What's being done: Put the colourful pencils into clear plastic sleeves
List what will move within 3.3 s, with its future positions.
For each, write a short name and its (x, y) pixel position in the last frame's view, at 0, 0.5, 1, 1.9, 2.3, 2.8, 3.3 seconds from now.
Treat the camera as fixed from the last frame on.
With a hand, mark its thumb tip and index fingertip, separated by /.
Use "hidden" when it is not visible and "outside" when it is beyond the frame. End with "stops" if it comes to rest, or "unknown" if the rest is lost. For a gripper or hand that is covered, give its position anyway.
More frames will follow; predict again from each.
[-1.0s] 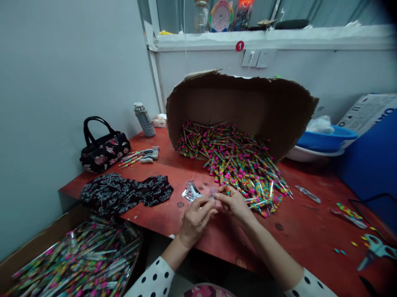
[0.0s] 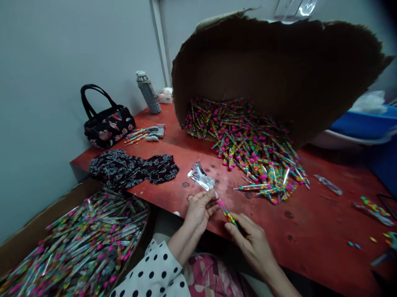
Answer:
colourful pencil with pink cap: (228, 215) (229, 215) (231, 212) (222, 201) (221, 200) (221, 201) hidden
left hand: (214, 190)/(213, 195) (221, 196)/(219, 201) (229, 206)/(228, 207) (230, 206)/(224, 210) (228, 206)/(221, 209) (227, 208)/(221, 211) (110, 217)/(134, 203)
right hand: (230, 226)/(225, 217) (229, 223)/(225, 214) (229, 219)/(226, 212) (228, 217)/(235, 217) (225, 216)/(232, 215) (225, 218)/(229, 215) (256, 190)/(252, 184)

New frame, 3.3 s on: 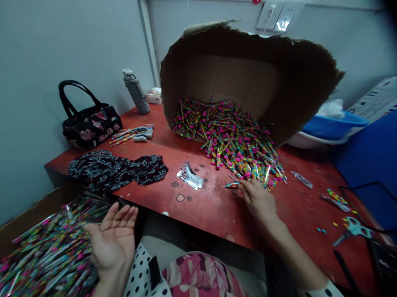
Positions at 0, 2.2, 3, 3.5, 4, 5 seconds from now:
colourful pencil with pink cap: (234, 186) (210, 199) (210, 200) (208, 196) (202, 197) hidden
clear plastic sleeve: hidden (195, 187) (202, 189) (205, 190) (200, 194) hidden
left hand: (92, 223)/(120, 207) (196, 182)/(195, 187) (207, 190)/(206, 193) (210, 196)/(210, 199) (211, 203)/(208, 208) (198, 182)/(194, 180)
right hand: (241, 187)/(237, 182) (214, 207)/(208, 202) (215, 209)/(212, 202) (213, 207)/(212, 202) (211, 212)/(214, 211) (230, 196)/(225, 191)

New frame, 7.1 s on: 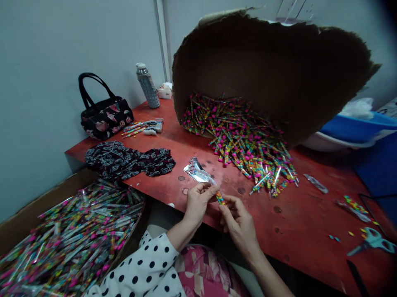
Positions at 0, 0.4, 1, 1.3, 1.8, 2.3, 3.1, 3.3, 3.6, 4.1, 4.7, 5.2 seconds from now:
colourful pencil with pink cap: hidden (215, 197) (185, 186) hidden hidden hidden hidden hidden hidden hidden hidden hidden
clear plastic sleeve: (211, 183) (210, 189) (184, 184) hidden hidden hidden hidden hidden hidden hidden hidden hidden
colourful pencil with pink cap: (261, 182) (261, 182) (261, 182) (260, 182) (259, 178) (228, 173) (227, 176) (227, 176) (223, 197) (224, 202) (219, 198) (190, 183)
clear plastic sleeve: hidden hidden hidden hidden (198, 171) (212, 182) (215, 190) (216, 185) (208, 185) (213, 185) (213, 188) (189, 182)
left hand: (219, 189)/(217, 191) (212, 188)/(214, 192) (184, 189)/(189, 192) (177, 176)/(179, 172) (201, 169)/(201, 170) (210, 185)/(213, 182) (214, 190)/(215, 186) (218, 191)/(218, 195) (210, 181)/(208, 185) (216, 183)/(215, 186) (215, 186)/(214, 189) (187, 189)/(191, 192)

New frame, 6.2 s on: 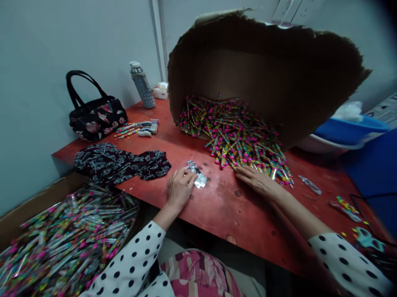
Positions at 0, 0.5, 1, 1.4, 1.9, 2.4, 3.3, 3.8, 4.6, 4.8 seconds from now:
colourful pencil with pink cap: (243, 171) (223, 187) (220, 185) (220, 185) (221, 192) (235, 192) (218, 211) (222, 208) (209, 199) (170, 196)
clear plastic sleeve: (195, 175) (199, 190) (207, 195) (206, 192) (199, 194) (211, 191) (209, 194) (217, 198) (207, 196) (169, 194)
left hand: (197, 177)/(198, 176) (199, 204)/(205, 197) (206, 201)/(209, 197) (209, 198)/(209, 200) (201, 190)/(200, 195) (214, 199)/(214, 202) (212, 190)/(211, 193) (222, 202)/(221, 206) (216, 204)/(214, 208) (168, 201)/(172, 201)
right hand: (246, 180)/(235, 177) (224, 188)/(220, 188) (209, 191)/(214, 186) (212, 188)/(213, 187) (222, 196)/(217, 192) (223, 196)/(222, 192) (218, 219)/(213, 221) (221, 212)/(219, 224) (215, 215)/(219, 213) (215, 207)/(214, 204)

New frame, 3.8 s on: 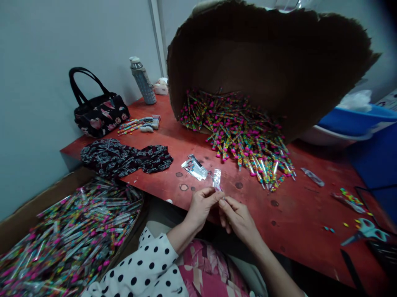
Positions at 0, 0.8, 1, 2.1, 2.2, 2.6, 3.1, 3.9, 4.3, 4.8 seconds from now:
colourful pencil with pink cap: (222, 198) (209, 190) (171, 187) hidden hidden hidden hidden hidden hidden hidden
clear plastic sleeve: (217, 189) (208, 187) (170, 185) hidden hidden hidden hidden hidden hidden hidden
clear plastic sleeve: (216, 177) (216, 177) (216, 177) (217, 178) (217, 178) (222, 180) (225, 184) (214, 174) (213, 171) (212, 182)
colourful pencil with pink cap: hidden hidden hidden (234, 176) (237, 178) (234, 174) (237, 171) (226, 197) (226, 196) (217, 196)
left hand: (221, 192)/(221, 196) (215, 194)/(214, 198) (169, 192)/(173, 192) (217, 185)/(216, 184) (220, 187)/(217, 184) (221, 186)/(223, 184) (226, 186)/(226, 190) (221, 179)/(219, 183) (223, 184)/(222, 185) (217, 184)/(215, 184)
right hand: (221, 202)/(219, 213) (214, 204)/(218, 203) (215, 197)/(214, 195) (224, 175)/(225, 178) (226, 176)/(227, 178) (223, 174)/(227, 176) (227, 172)/(230, 172) (228, 206)/(226, 195) (228, 207)/(230, 201) (223, 205)/(223, 204)

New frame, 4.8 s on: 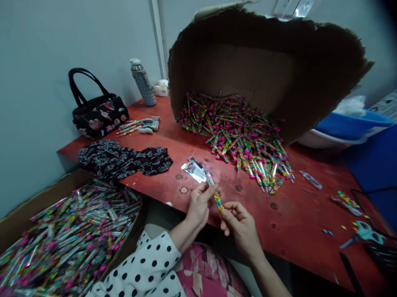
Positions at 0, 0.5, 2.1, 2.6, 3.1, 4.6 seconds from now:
clear plastic sleeve: (212, 185) (201, 184) hidden hidden hidden hidden
colourful pencil with pink cap: (217, 199) (203, 190) hidden hidden hidden hidden
colourful pencil with pink cap: hidden hidden (218, 168) (222, 163) hidden (204, 185)
clear plastic sleeve: hidden hidden (201, 176) (210, 178) (206, 178) (202, 181)
left hand: (217, 187)/(215, 187) (202, 190)/(201, 193) (202, 168)/(200, 170) (207, 179)/(209, 175) (207, 173)/(206, 176) (206, 186)/(206, 192)
right hand: (224, 208)/(223, 207) (216, 200)/(216, 199) (213, 170)/(215, 173) (211, 168)/(216, 164) unknown

